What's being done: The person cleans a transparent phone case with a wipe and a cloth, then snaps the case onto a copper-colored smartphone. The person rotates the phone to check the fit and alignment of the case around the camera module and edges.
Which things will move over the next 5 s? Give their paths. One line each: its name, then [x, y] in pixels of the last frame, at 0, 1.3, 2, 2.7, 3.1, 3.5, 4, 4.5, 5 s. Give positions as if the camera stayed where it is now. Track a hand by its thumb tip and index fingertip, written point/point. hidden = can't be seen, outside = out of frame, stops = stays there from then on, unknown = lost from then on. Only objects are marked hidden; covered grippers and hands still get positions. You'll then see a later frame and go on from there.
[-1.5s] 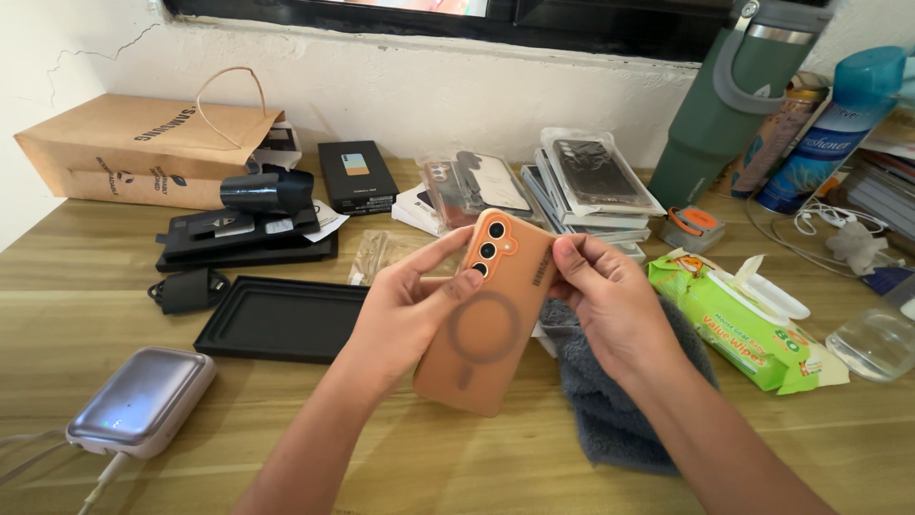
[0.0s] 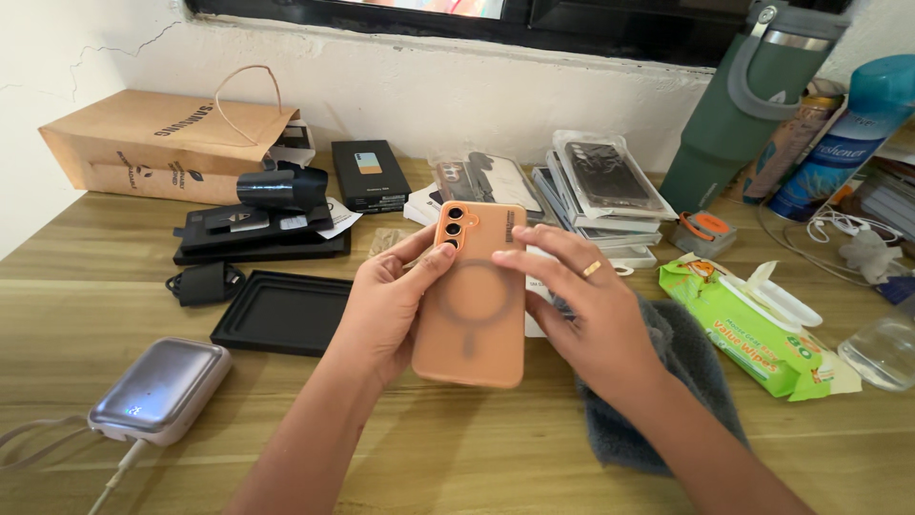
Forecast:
smartphone in translucent copper-orange case: [472, 293] [475, 303] [471, 291] [472, 275] [475, 272] stops
left hand: [449, 249]/[460, 222] [455, 258]/[470, 251] [442, 253]/[454, 247] [435, 251]/[447, 254] [439, 251]/[450, 256] [440, 252]/[444, 251] [445, 252]/[443, 248] [457, 260]/[455, 252] [461, 257]/[444, 246]
right hand: [528, 302]/[506, 255] [529, 295]/[510, 274] [520, 307]/[507, 297] [521, 305]/[518, 284] [523, 294]/[524, 274] [506, 307]/[514, 287] [516, 301]/[525, 284] [503, 308]/[509, 292] [512, 311]/[516, 295]

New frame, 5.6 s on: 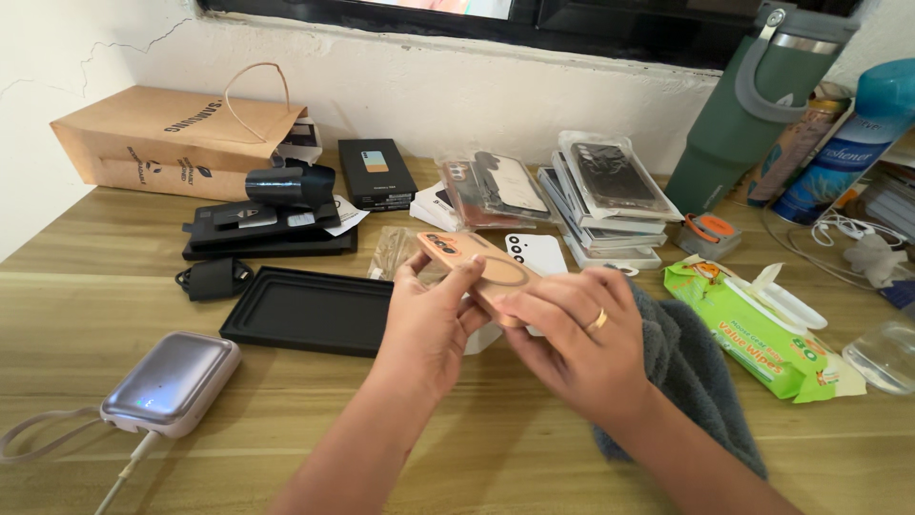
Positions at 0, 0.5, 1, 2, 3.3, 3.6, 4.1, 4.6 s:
smartphone in translucent copper-orange case: [489, 272] [483, 258] [493, 257] [496, 304] [512, 326] [512, 326] [495, 310] [504, 293]
left hand: [475, 259]/[437, 246] [459, 251]/[427, 223] [464, 252]/[444, 201] [487, 271]/[487, 240] [516, 284]/[523, 268] [516, 283]/[523, 265] [485, 259]/[486, 244] [521, 312]/[492, 228]
right hand: [506, 315]/[511, 298] [501, 330]/[497, 318] [524, 289]/[535, 237] [542, 272]/[549, 234] [539, 265]/[549, 269] [567, 247]/[550, 270] [571, 249]/[545, 249] [586, 243]/[560, 248]

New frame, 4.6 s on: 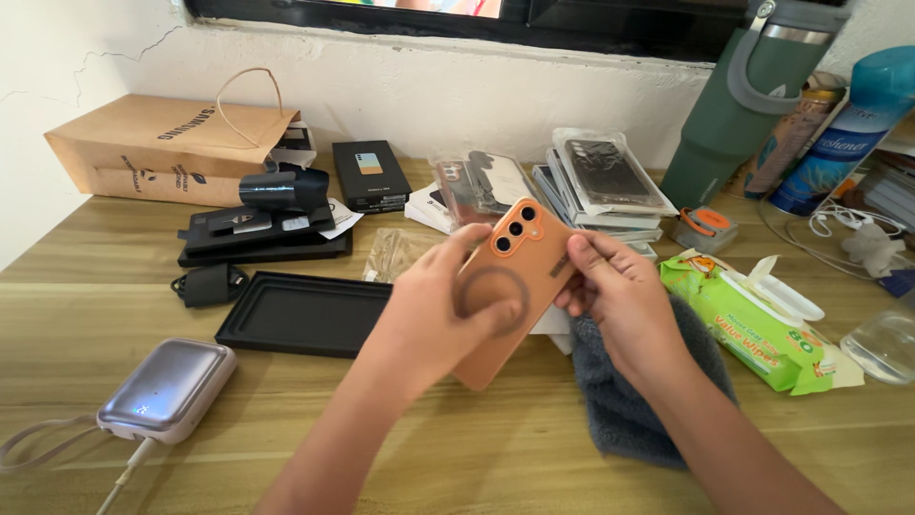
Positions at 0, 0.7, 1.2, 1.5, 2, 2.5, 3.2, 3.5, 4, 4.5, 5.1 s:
smartphone in translucent copper-orange case: [499, 292] [504, 264] [503, 266] [505, 269] [515, 264] [512, 262] [495, 272] [496, 278] [495, 269] [496, 266] [506, 278]
left hand: [515, 311]/[485, 227] [502, 330]/[487, 218] [501, 325]/[476, 245] [508, 319]/[490, 259] [508, 295]/[503, 261] [507, 283]/[503, 260] [478, 236]/[495, 242] [477, 235]/[499, 242] [449, 218]/[502, 252] [439, 208]/[512, 246] [456, 262]/[475, 269]
right hand: [579, 240]/[554, 245] [584, 234]/[560, 234] [587, 234]/[555, 229] [579, 238]/[552, 223] [562, 253]/[556, 214] [543, 274]/[547, 209] [512, 326]/[512, 221] [516, 328]/[515, 219] [523, 317]/[525, 217] [545, 286]/[530, 225] [574, 265]/[574, 235]

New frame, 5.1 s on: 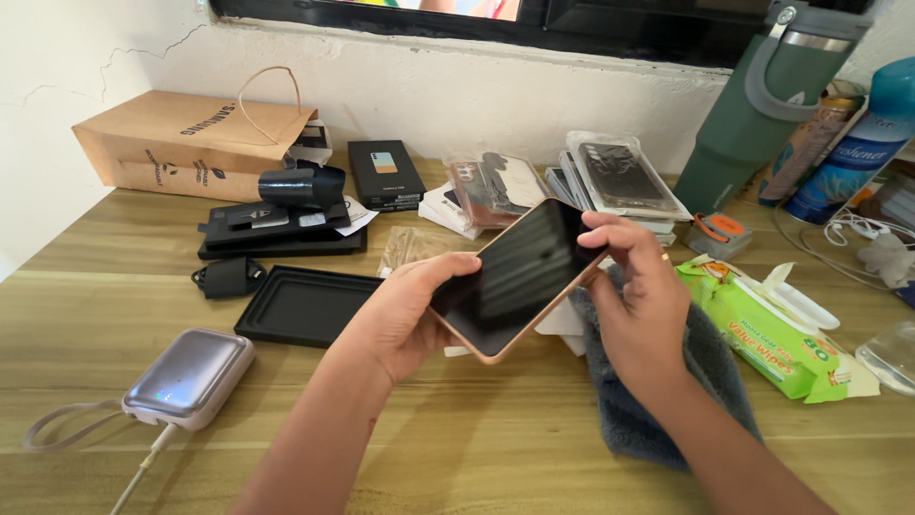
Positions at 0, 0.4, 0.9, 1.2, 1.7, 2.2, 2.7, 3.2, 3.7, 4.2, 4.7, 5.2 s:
left hand: [468, 262]/[486, 269] [477, 274]/[486, 267] [482, 265]/[487, 251] [483, 264]/[489, 253] [504, 287]/[493, 247] [505, 323]/[484, 237] [502, 324]/[483, 237] [507, 324]/[487, 234] [511, 325]/[483, 222] [513, 324]/[485, 222] [516, 321]/[493, 238] [525, 315]/[508, 257]
right hand: [586, 268]/[588, 238] [574, 275]/[588, 236] [570, 272]/[595, 222] [566, 271]/[595, 218] [578, 267]/[588, 223] [554, 298]/[573, 201] [541, 290]/[566, 207] [543, 291]/[569, 202] [542, 288]/[575, 198] [542, 285]/[576, 203] [551, 281]/[583, 203] [563, 272]/[594, 214]

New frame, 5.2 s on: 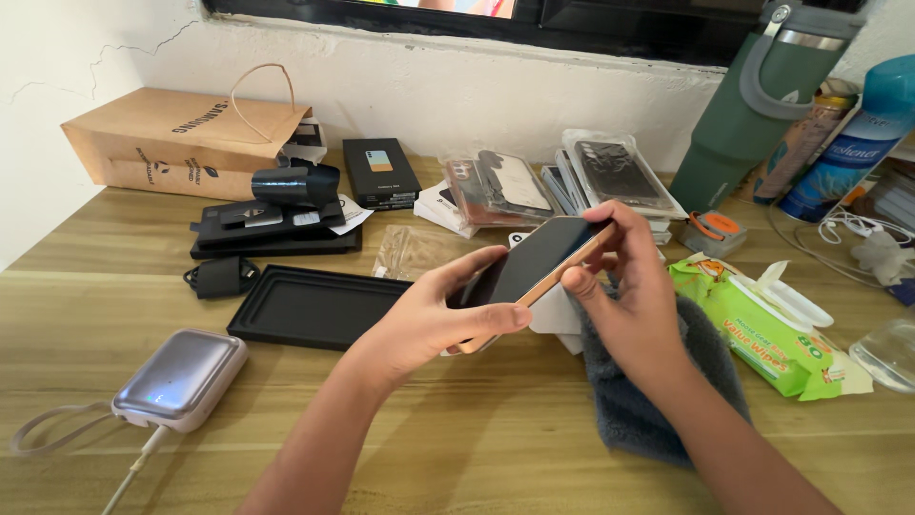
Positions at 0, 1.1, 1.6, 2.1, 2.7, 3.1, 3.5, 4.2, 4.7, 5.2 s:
smartphone in translucent copper-orange case: [528, 278] [528, 273] [515, 280] [503, 276] [491, 268] [489, 261] [477, 247] [470, 265] [480, 269] [502, 272]
left hand: [521, 315]/[504, 257] [509, 285]/[533, 254] [488, 251]/[514, 247] [444, 227]/[474, 233] [413, 209]/[453, 225] [406, 212]/[440, 222] [378, 215]/[408, 214] [373, 201]/[416, 210] [401, 211]/[426, 214] [443, 232]/[459, 208]
right hand: [559, 271]/[589, 213] [597, 241]/[605, 232] [609, 235]/[597, 239] [618, 235]/[581, 234] [596, 242]/[571, 208] [593, 245]/[577, 200] [551, 290]/[572, 201] [515, 327]/[551, 207] [526, 330]/[558, 222] [557, 300]/[572, 240]

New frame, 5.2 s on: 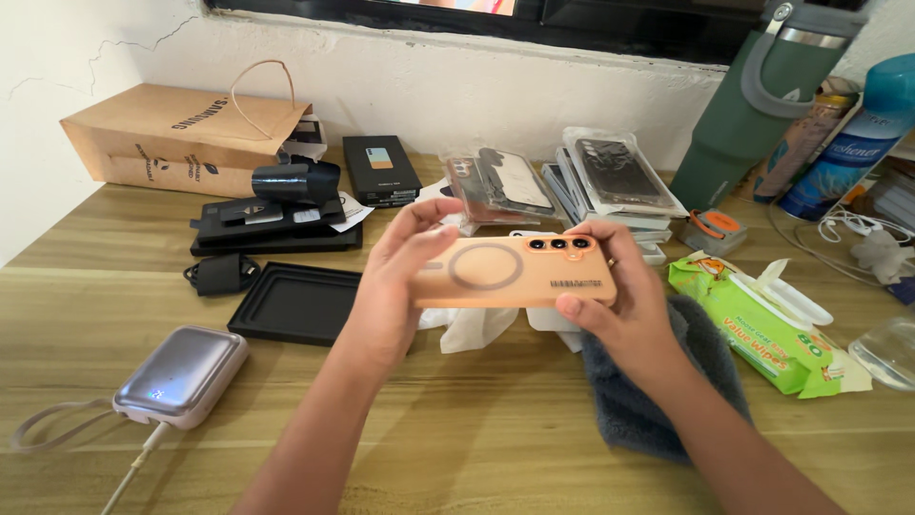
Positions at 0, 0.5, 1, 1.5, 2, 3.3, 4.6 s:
smartphone in translucent copper-orange case: [503, 270] [511, 276] [504, 266] [503, 258] [496, 255] [503, 247] [506, 262]
left hand: [444, 229]/[460, 206] [415, 223]/[457, 188] [376, 201]/[426, 168] [366, 205]/[413, 173] [355, 201]/[407, 175] [493, 267]/[431, 194] [491, 284]/[492, 260]
right hand: [559, 299]/[575, 238] [595, 286]/[576, 262] [588, 265]/[569, 273] [599, 250]/[571, 235] [584, 250]/[569, 208] [579, 278]/[587, 191] [592, 243]/[601, 223]

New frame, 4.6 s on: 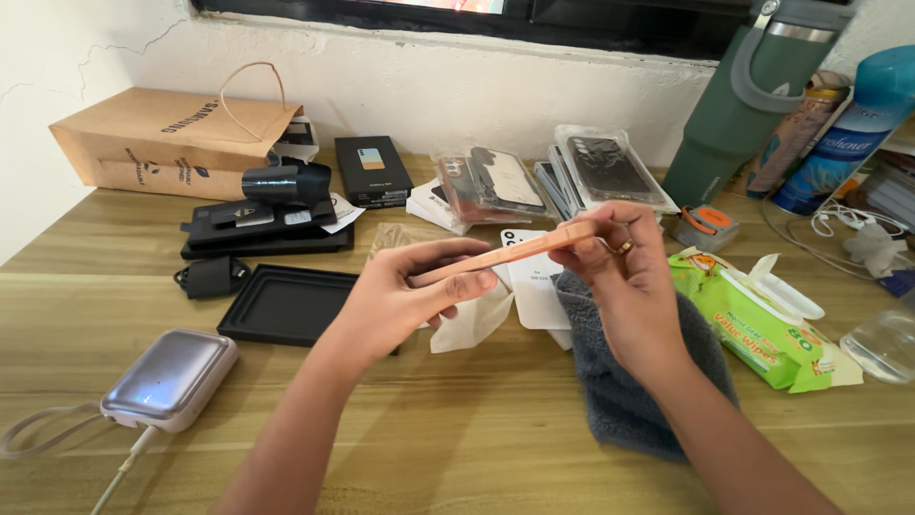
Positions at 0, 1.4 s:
smartphone in translucent copper-orange case: [500, 259] [549, 304]
left hand: [485, 281]/[487, 257] [538, 302]/[531, 312]
right hand: [585, 239]/[594, 219] [559, 263]/[586, 209]

